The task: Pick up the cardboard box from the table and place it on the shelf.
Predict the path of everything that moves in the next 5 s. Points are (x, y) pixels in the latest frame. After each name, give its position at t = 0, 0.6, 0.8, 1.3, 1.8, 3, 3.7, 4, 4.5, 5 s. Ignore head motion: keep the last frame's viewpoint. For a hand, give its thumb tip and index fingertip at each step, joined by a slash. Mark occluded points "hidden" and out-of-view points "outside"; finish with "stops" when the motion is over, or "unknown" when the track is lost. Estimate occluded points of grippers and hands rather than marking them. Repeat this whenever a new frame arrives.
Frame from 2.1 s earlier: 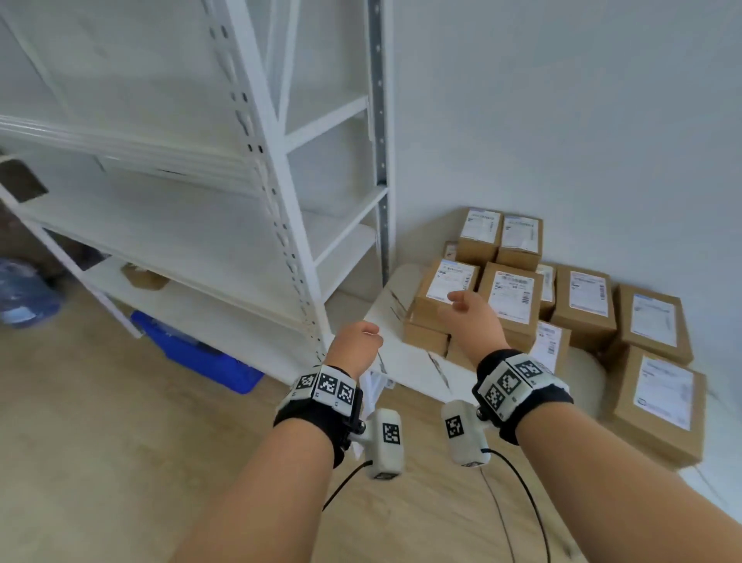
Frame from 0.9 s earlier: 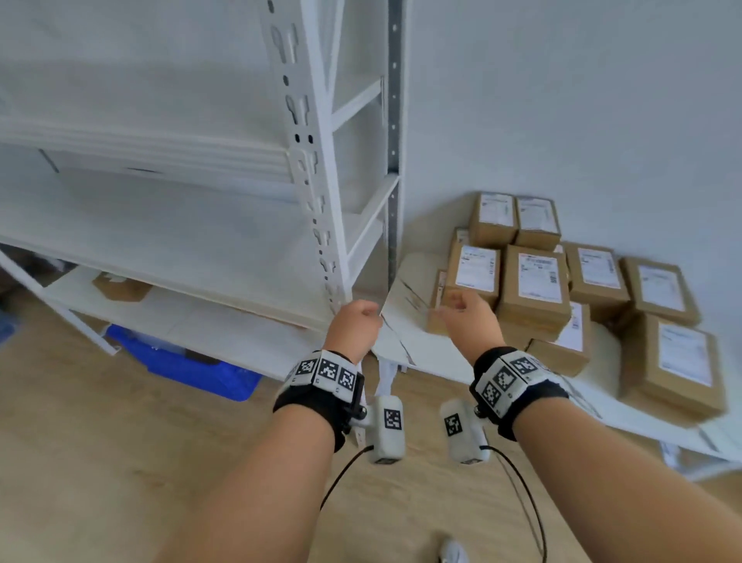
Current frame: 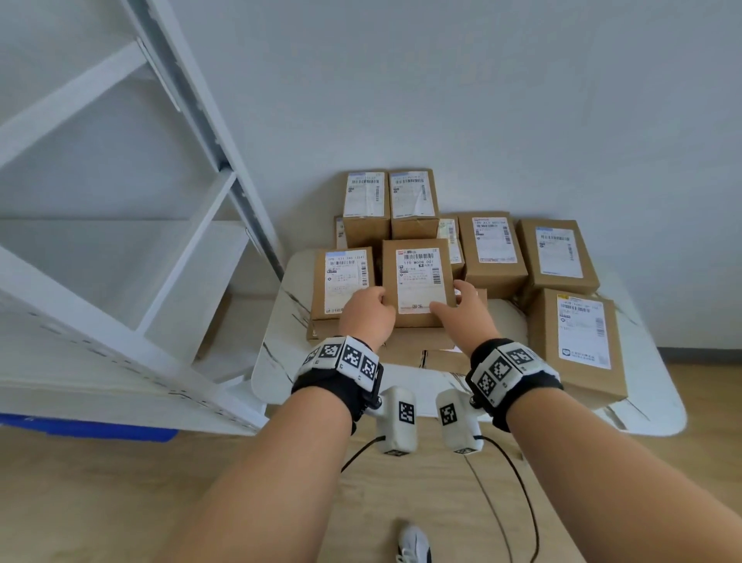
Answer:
large cardboard box with white label: (419, 280) (503, 289) (567, 299) (586, 312) stops
cardboard box with blue-marked label: (344, 282) (344, 282) (344, 282) (344, 282) (345, 290) (246, 415) (29, 430) (24, 381) (76, 336) (84, 350)
left hand: (383, 308)/(389, 313) (469, 318)/(482, 312) (533, 327)/(546, 308) (503, 301)/(512, 278) (330, 301)/(323, 289) (200, 484)/(197, 430) outside outside outside/(10, 307) (1, 340)/(24, 308)
right hand: (436, 302)/(457, 279) (533, 313)/(544, 291) (600, 331)/(616, 308) (614, 307)/(631, 281) (401, 296)/(413, 280) (255, 449)/(264, 412) (34, 465)/(64, 420) (46, 414)/(67, 374) (69, 372)/(101, 330) (66, 394)/(86, 360)

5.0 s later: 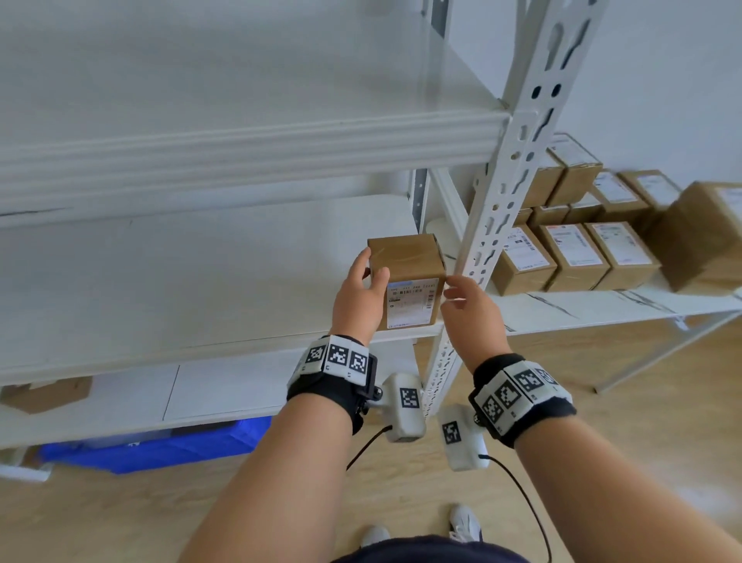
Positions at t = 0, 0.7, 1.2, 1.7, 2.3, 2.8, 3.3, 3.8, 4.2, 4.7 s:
small cardboard box with red-marked label: (523, 259) (523, 259) (523, 259) (523, 259) (522, 251) (525, 297) (539, 316) (528, 380) (409, 409) (309, 301)
left hand: (382, 265)/(369, 244) (388, 254)/(367, 239) (481, 297)/(494, 298) (553, 270)/(544, 260) (530, 273)/(524, 258) (522, 287)/(510, 302) (548, 318)/(533, 317) (530, 393)/(508, 377) (392, 434)/(386, 412) (301, 308)/(295, 308)
right hand: (453, 301)/(446, 277) (486, 307)/(478, 285) (563, 326)/(549, 305) (603, 291)/(591, 277) (554, 260)/(544, 249) (563, 279)/(560, 278) (567, 289)/(563, 299) (560, 348)/(555, 360) (434, 380)/(442, 376) (337, 304)/(345, 278)

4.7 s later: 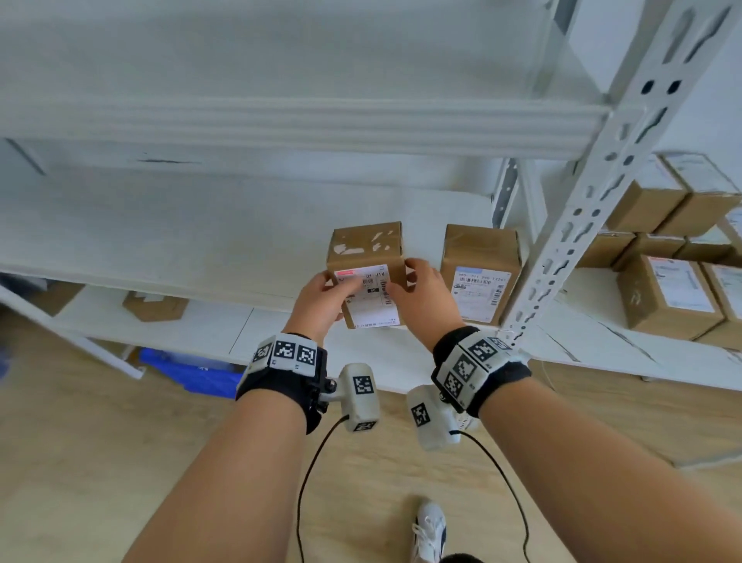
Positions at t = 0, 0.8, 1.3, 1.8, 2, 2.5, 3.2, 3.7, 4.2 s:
small cardboard box with red-marked label: (368, 274) (385, 264) (406, 263) stops
small cardboard box with red-marked label: (669, 296) (669, 296) (669, 296) (669, 296) (669, 296) (669, 296) (669, 296) (664, 290) (643, 337)
left hand: (358, 277)/(354, 276) (366, 233)/(371, 248) (389, 235)/(389, 246) (376, 223)/(380, 209) (432, 256)/(449, 245) (656, 334)/(680, 337) (675, 311)/(672, 307) (672, 295)/(666, 286) (663, 332)/(648, 335)
right hand: (392, 281)/(405, 259) (471, 260)/(463, 235) (482, 280)/(468, 234) (507, 285)/(492, 260) (548, 324)/(532, 297) outside outside (714, 303)/(707, 289) (692, 331)/(687, 340)

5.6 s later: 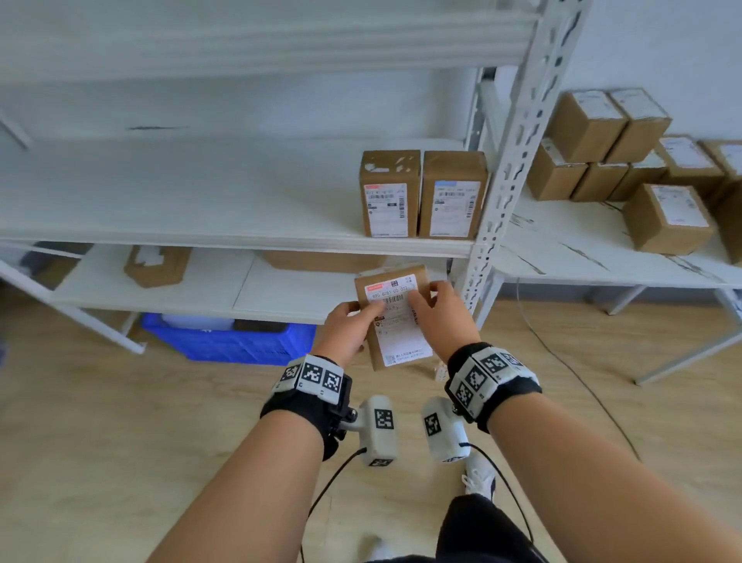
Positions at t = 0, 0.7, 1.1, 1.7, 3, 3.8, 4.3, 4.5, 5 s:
small cardboard box with red-marked label: (395, 317) (297, 204) (306, 194) (337, 188) stops
small cardboard box with white label: (670, 217) (670, 217) (670, 217) (670, 217) (670, 217) (670, 217) (670, 217) (666, 218) (649, 242)
left hand: (382, 299)/(372, 305) (270, 183)/(284, 207) (288, 164)/(290, 181) (320, 158)/(313, 167) (444, 208)/(460, 189) (652, 238)/(652, 225) (673, 215)/(662, 213) (677, 212)/(662, 214) (673, 226)/(658, 230)
right hand: (410, 288)/(422, 287) (312, 204)/(322, 186) (330, 173)/(332, 155) (384, 165)/(382, 160) (511, 228)/(507, 224) outside/(731, 247) (726, 229)/(730, 225) (722, 218)/(726, 213) (696, 235)/(693, 240)

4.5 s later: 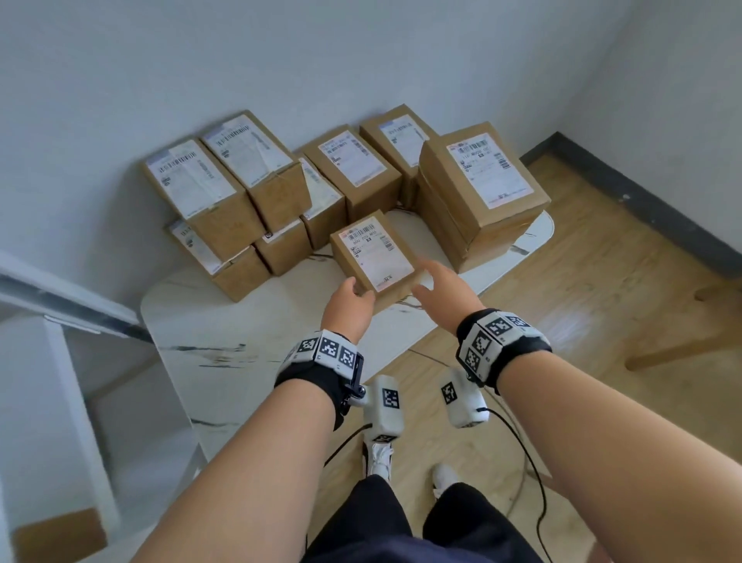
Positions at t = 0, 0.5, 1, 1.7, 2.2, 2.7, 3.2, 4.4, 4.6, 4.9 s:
small cardboard box with white label: (377, 258) (378, 292) (354, 354) outside outside outside outside outside outside outside
left hand: (375, 289)/(366, 280) (379, 314)/(371, 312) (363, 392)/(366, 411) outside outside outside outside outside outside outside
right hand: (418, 281)/(420, 258) (408, 298)/(411, 289) (374, 348)/(383, 329) outside outside outside outside outside outside outside

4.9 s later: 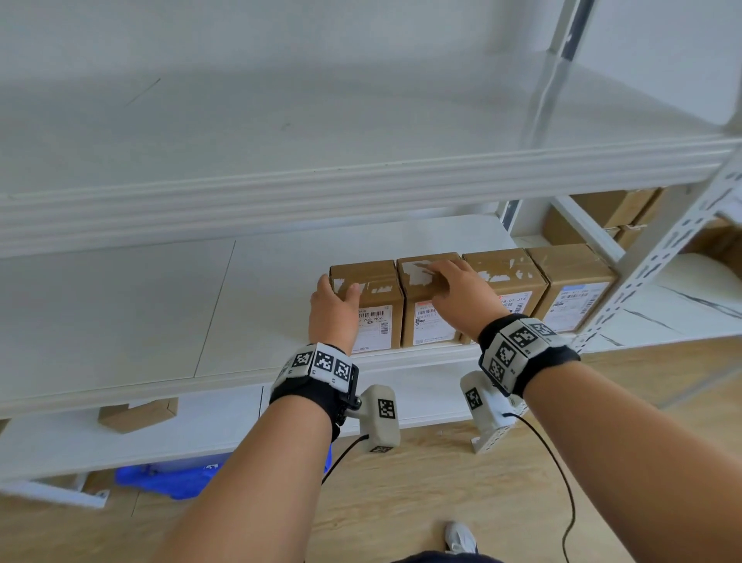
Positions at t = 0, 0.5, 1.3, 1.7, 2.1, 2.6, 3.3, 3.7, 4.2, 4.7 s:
narrow cardboard box with blue-marked label: (649, 186) (649, 186) (649, 186) (649, 186) (649, 186) (649, 186) (654, 179) (686, 173) (729, 211) (733, 306)
left hand: (358, 280)/(330, 273) (436, 277)/(436, 248) outside outside (719, 218)/(715, 206) (674, 176)/(666, 175) (667, 176)/(650, 175) (707, 175)/(694, 167) outside/(728, 199) outside/(739, 301)
right hand: (441, 294)/(428, 266) (527, 313)/(516, 286) outside outside outside (731, 176)/(716, 171) (690, 172)/(676, 175) (722, 166)/(711, 166) outside outside

